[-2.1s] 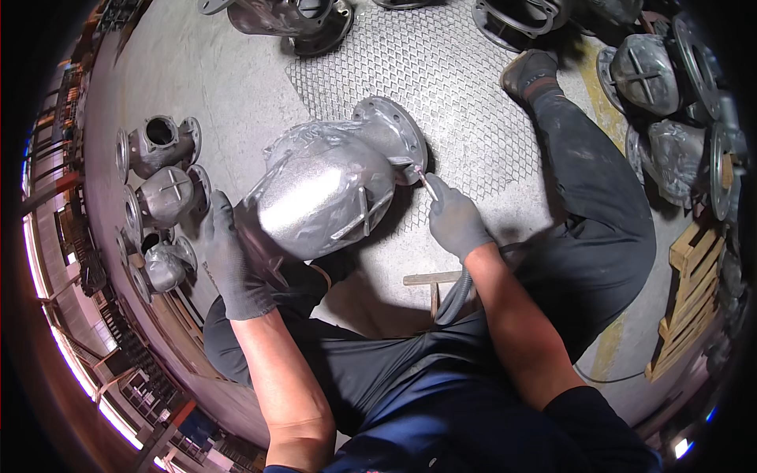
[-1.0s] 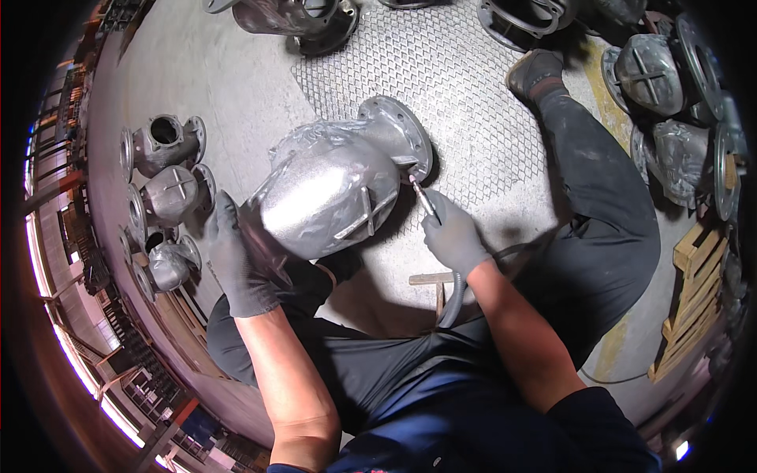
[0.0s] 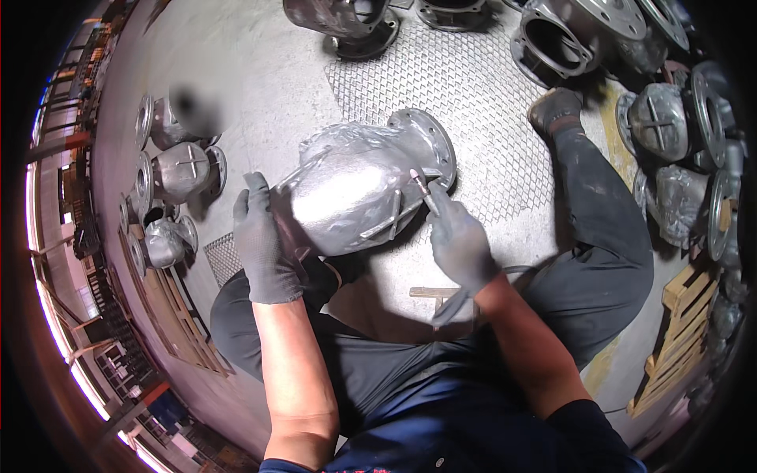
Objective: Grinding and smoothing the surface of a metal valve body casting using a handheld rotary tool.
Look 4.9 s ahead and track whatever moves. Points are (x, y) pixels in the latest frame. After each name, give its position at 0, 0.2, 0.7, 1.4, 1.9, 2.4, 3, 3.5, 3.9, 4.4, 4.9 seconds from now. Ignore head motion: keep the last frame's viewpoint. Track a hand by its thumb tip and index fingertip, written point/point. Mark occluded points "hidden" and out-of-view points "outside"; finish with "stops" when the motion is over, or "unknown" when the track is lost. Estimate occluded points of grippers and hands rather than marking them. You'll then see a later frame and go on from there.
silver flanged valve body casting: (352, 187) (352, 187) (351, 186) (350, 187) (352, 187) (349, 187) (347, 187) (340, 180) (342, 178) (348, 176) (338, 181)
pink-tipped rotary grinder with hose: (427, 195) (423, 189) (422, 188) (411, 206) (430, 192) (428, 193) (450, 181) (437, 186) (433, 183) (421, 181) (385, 183)
left hand: (253, 172)/(253, 188) (251, 175)/(260, 183) (255, 171)/(259, 182) (259, 172)/(259, 184) (260, 174)/(258, 186) (258, 174)/(258, 182) (282, 173)/(265, 167) (298, 141)/(273, 137) (308, 150)/(299, 135) (310, 152)/(303, 133) (307, 158)/(296, 139)
right hand: (434, 224)/(433, 187) (440, 214)/(429, 176) (447, 206)/(418, 170) (435, 225)/(413, 190) (441, 218)/(431, 182) (447, 211)/(427, 178) (471, 197)/(448, 168) (462, 182)/(441, 176) (456, 173)/(443, 172) (447, 166)/(430, 165) (405, 161)/(390, 165)

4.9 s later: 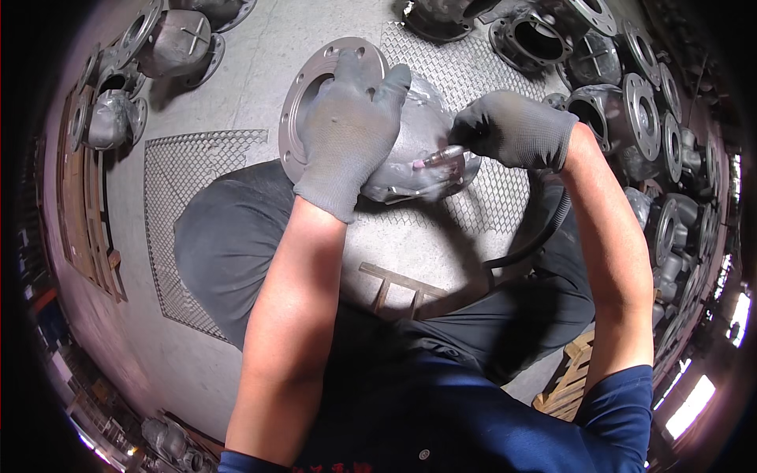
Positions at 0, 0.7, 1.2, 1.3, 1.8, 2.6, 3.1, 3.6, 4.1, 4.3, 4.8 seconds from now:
pink-tipped rotary grinder with hose: (445, 156) (439, 166) (447, 176) (442, 175) (462, 185) (427, 169) (440, 166) (422, 182) (448, 193) (438, 192) (449, 195)
left hand: (385, 91)/(381, 67) (411, 87)/(367, 66) (414, 94)/(374, 67) (414, 91)/(373, 67) (416, 95)/(370, 65) (407, 83)/(361, 52) (403, 74)/(356, 53) (405, 74)/(357, 55) (403, 68)/(359, 53) (398, 64)/(371, 56) (405, 67)/(360, 51)
right hand: (475, 149)/(458, 144) (485, 164)/(462, 158) (488, 168)/(459, 164) (488, 169)/(460, 165) (490, 182)/(476, 177) (468, 175)/(456, 170) (470, 173)/(458, 169) (461, 187)/(450, 179) (471, 201)/(467, 194) (467, 204)/(462, 192) (472, 202)/(468, 192)

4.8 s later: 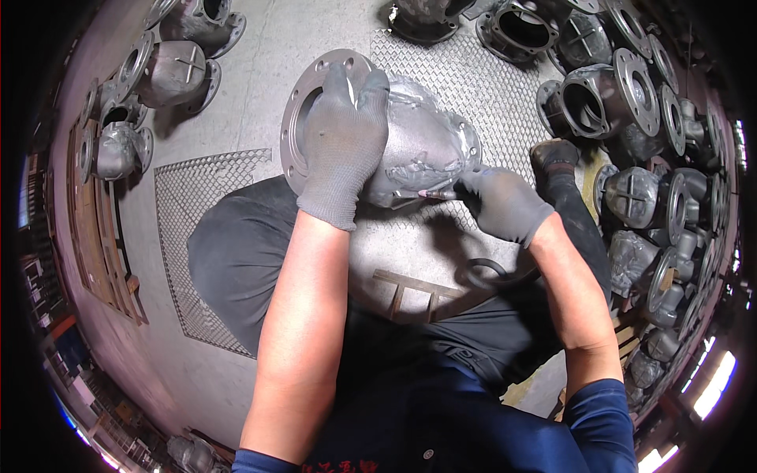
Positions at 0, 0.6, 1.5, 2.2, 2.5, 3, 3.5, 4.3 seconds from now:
pink-tipped rotary grinder with hose: (448, 195) (452, 185) (440, 194) (446, 199) (432, 193) (441, 191) (444, 186) (483, 176)
left hand: (382, 75)/(340, 65) (384, 78)/(342, 64) (385, 80)/(346, 65) (386, 79)/(370, 66) (389, 78)/(347, 71) (396, 81)/(353, 63) (395, 78)/(351, 65) (387, 74)/(349, 62)
right hand: (472, 199)/(467, 189) (481, 185)/(475, 180) (475, 200)/(464, 190) (475, 213)/(464, 197) (470, 206)/(462, 189) (476, 200)/(466, 189) (477, 191)/(472, 183) (488, 192)/(484, 183)

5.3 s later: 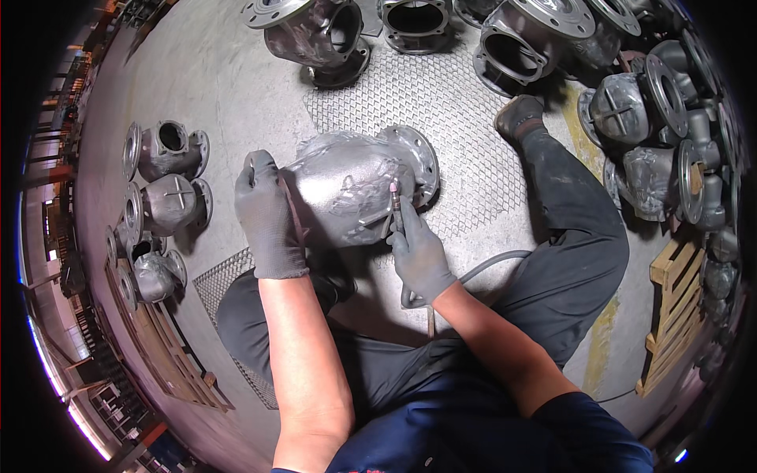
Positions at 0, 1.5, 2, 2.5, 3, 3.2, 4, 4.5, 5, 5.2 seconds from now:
silver flanged valve body casting: (349, 187) (339, 161) stops
pink-tipped rotary grinder with hose: (396, 210) (422, 180) (420, 173) (408, 187) (412, 192) (411, 189) (417, 189) (423, 190) (425, 193) (426, 184)
left hand: (260, 150)/(276, 165) (294, 104)/(265, 106) (302, 96)/(276, 99) (306, 96)/(275, 97) (308, 95)/(278, 97) stops
right hand: (399, 235)/(405, 196) (438, 177)/(421, 175) (439, 174)/(427, 169) (432, 187)/(423, 183) (434, 191)/(426, 188) (433, 189)/(424, 187) (435, 185)/(427, 182) (448, 185)/(437, 181) (444, 190)/(436, 187) (446, 181)/(437, 179)

